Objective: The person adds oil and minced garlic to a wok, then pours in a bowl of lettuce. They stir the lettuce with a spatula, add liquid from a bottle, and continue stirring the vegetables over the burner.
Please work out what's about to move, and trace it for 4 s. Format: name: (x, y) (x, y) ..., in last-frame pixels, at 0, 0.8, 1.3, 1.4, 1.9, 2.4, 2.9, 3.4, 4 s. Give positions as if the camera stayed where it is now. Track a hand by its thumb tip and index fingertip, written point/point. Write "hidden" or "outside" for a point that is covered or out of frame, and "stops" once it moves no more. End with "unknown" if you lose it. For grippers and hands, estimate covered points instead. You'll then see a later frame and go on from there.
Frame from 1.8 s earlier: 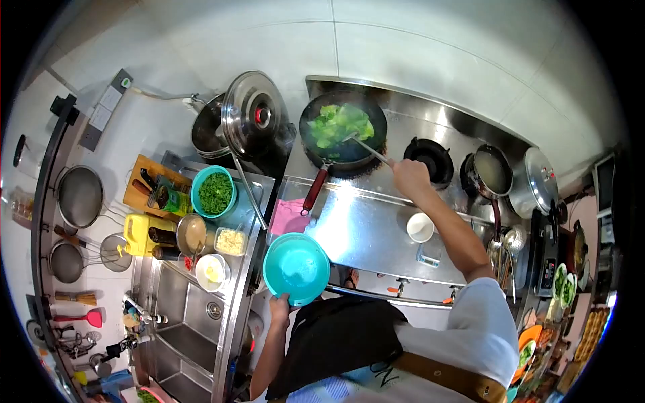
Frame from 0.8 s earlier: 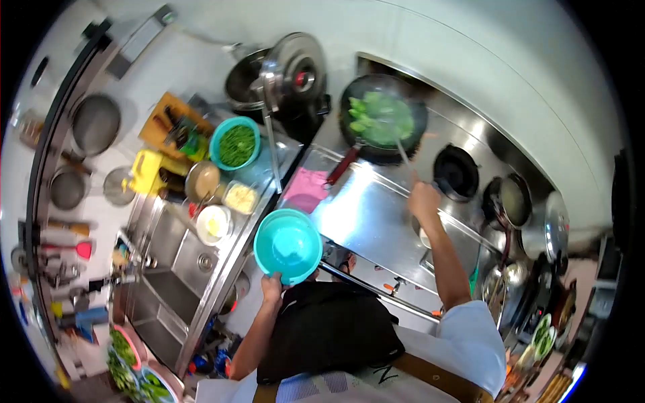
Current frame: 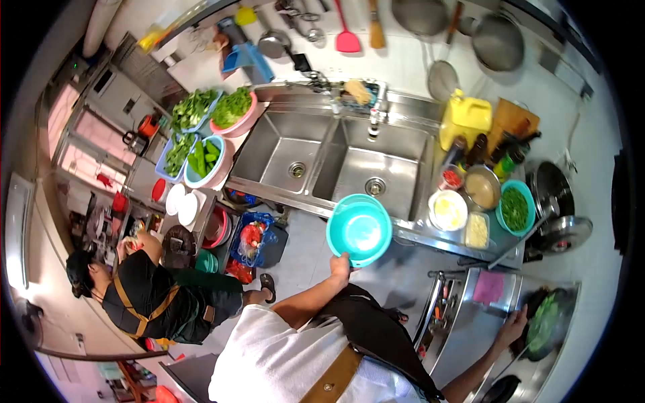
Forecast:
empty turquoise plastic bowl: (359, 231) (174, 191) (191, 197) (169, 199) (171, 201) hidden hidden hidden hidden
long metal spatula: (514, 360) (514, 360) (514, 360) (514, 360) (514, 360) (514, 360) (514, 360) (525, 343) (556, 352)
green lettuce leaves: (542, 322) (542, 322) (542, 322) (542, 322) (542, 322) (542, 322) (542, 322) (544, 321) (561, 315)
left hand: (348, 253)/(349, 250) (184, 206)/(181, 206) (192, 216)/(196, 214) (177, 211)/(179, 210) (174, 206)/(176, 207) (192, 133)/(182, 132) (419, 267)/(437, 250) (453, 288)/(464, 284) (485, 291)/(492, 285)
right hand: (517, 313)/(528, 305) (386, 176)/(386, 162) (351, 163)/(350, 154) (339, 160)/(337, 151) (303, 167)/(312, 161) (363, 230)/(373, 221) (467, 387)/(472, 389) (506, 355)/(513, 353) (540, 374)/(537, 373)

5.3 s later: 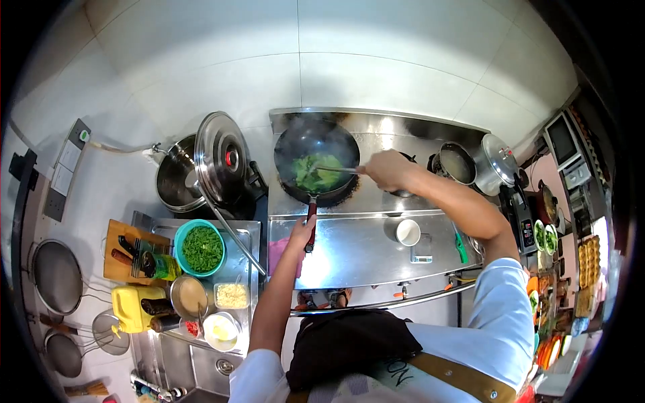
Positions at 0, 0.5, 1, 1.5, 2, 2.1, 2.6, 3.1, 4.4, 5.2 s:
long metal spatula: (341, 169) (361, 194) (352, 172) (359, 185) (353, 181) (356, 176) (341, 192) (339, 198) (341, 176) (366, 175)
green and yellow sauce bottle: (160, 266) (160, 266) (160, 266) (160, 266) (160, 266) (160, 266) (160, 266) (152, 263) (267, 195) (302, 117)
green lettuce leaves: (317, 172) (316, 138) (316, 166) stops
left hand: (314, 219)/(313, 224) (328, 244)/(325, 247) (327, 226)/(324, 226) (313, 232)/(309, 233) (290, 289)/(287, 287) (274, 296)/(270, 292) (172, 310)/(170, 309) (166, 264)/(149, 279) (251, 187)/(252, 182) (307, 110)/(293, 105)
right hand: (383, 179)/(369, 176) (399, 211)/(390, 202) (377, 199)/(372, 194) (381, 204)/(377, 196) (385, 201)/(379, 197) (387, 195)/(377, 186) (373, 220)/(365, 201) (362, 222)/(359, 206) (348, 193)/(352, 188) (369, 204)/(367, 196)

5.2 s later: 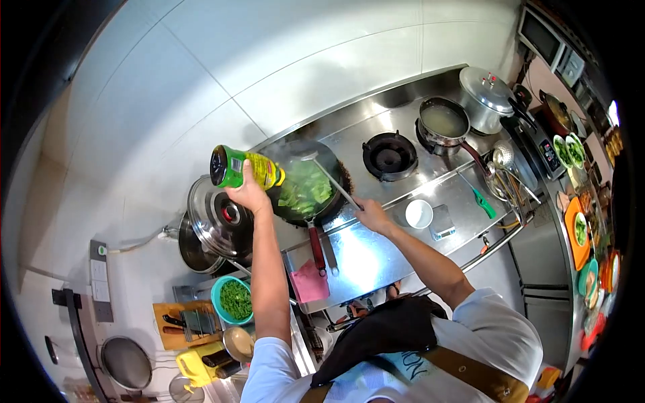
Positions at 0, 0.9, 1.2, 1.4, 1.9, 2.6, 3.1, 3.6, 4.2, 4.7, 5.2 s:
long metal spatula: (339, 186) (304, 224) (328, 204) (318, 212) (332, 209) (322, 196) (325, 210) (327, 223) (317, 209) (290, 173) (318, 188)
black wok with red handle: (303, 181) (303, 181) (303, 181) (303, 181) (303, 181) (303, 181) (301, 182) (294, 192) (296, 183) (299, 180) (298, 177)
green and yellow sauce bottle: (247, 169) (186, 318) (192, 328) (208, 326) (206, 328) stops
green lettuce leaves: (303, 187) (303, 187) (303, 187) (295, 193) (294, 194) (294, 190) (293, 197) (284, 198) (288, 195) (291, 185) (300, 193)
left hand: (246, 162)/(234, 163) (182, 318)/(179, 319) (192, 325)/(181, 336) (206, 323)/(199, 335) (213, 337)/(202, 342) (270, 285)/(268, 280) (322, 233)/(319, 241) (313, 258)/(312, 266) (323, 244)/(322, 250) (310, 255)/(308, 256) (320, 250)/(319, 250)
right hand: (355, 212)/(352, 204) (292, 272)/(290, 268) (346, 224)/(346, 207) (346, 225)/(347, 218) (358, 217)/(357, 211) (350, 208)/(349, 203) (363, 208)/(367, 202) (374, 223)/(373, 217) (358, 205)/(355, 206) (313, 173)/(314, 176) (354, 169)/(342, 170)

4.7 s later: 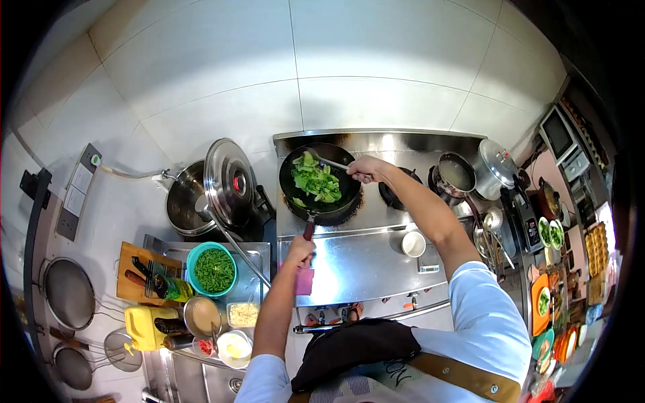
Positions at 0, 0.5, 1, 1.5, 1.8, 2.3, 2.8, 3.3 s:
long metal spatula: (333, 163) (365, 180) (341, 188) (328, 181) (367, 176) (361, 171) (335, 190) (369, 208)
green lettuce leaves: (315, 178) (326, 187) (317, 176) (320, 176) (317, 178) (309, 183) (321, 191) (322, 159)
left hand: (313, 247)/(311, 248) (323, 246)/(322, 246) (326, 245)/(321, 243) (327, 245)/(323, 242) (329, 245)/(325, 242) (328, 246)/(323, 244) (333, 242)/(327, 245) (338, 257)/(333, 259)
right hand: (349, 172)/(349, 175) (398, 177)/(385, 176) (369, 185)/(373, 183) (352, 187)/(357, 190) (379, 172)/(382, 174) (382, 169)/(387, 169) (370, 196)/(362, 193) (404, 229)/(397, 223)

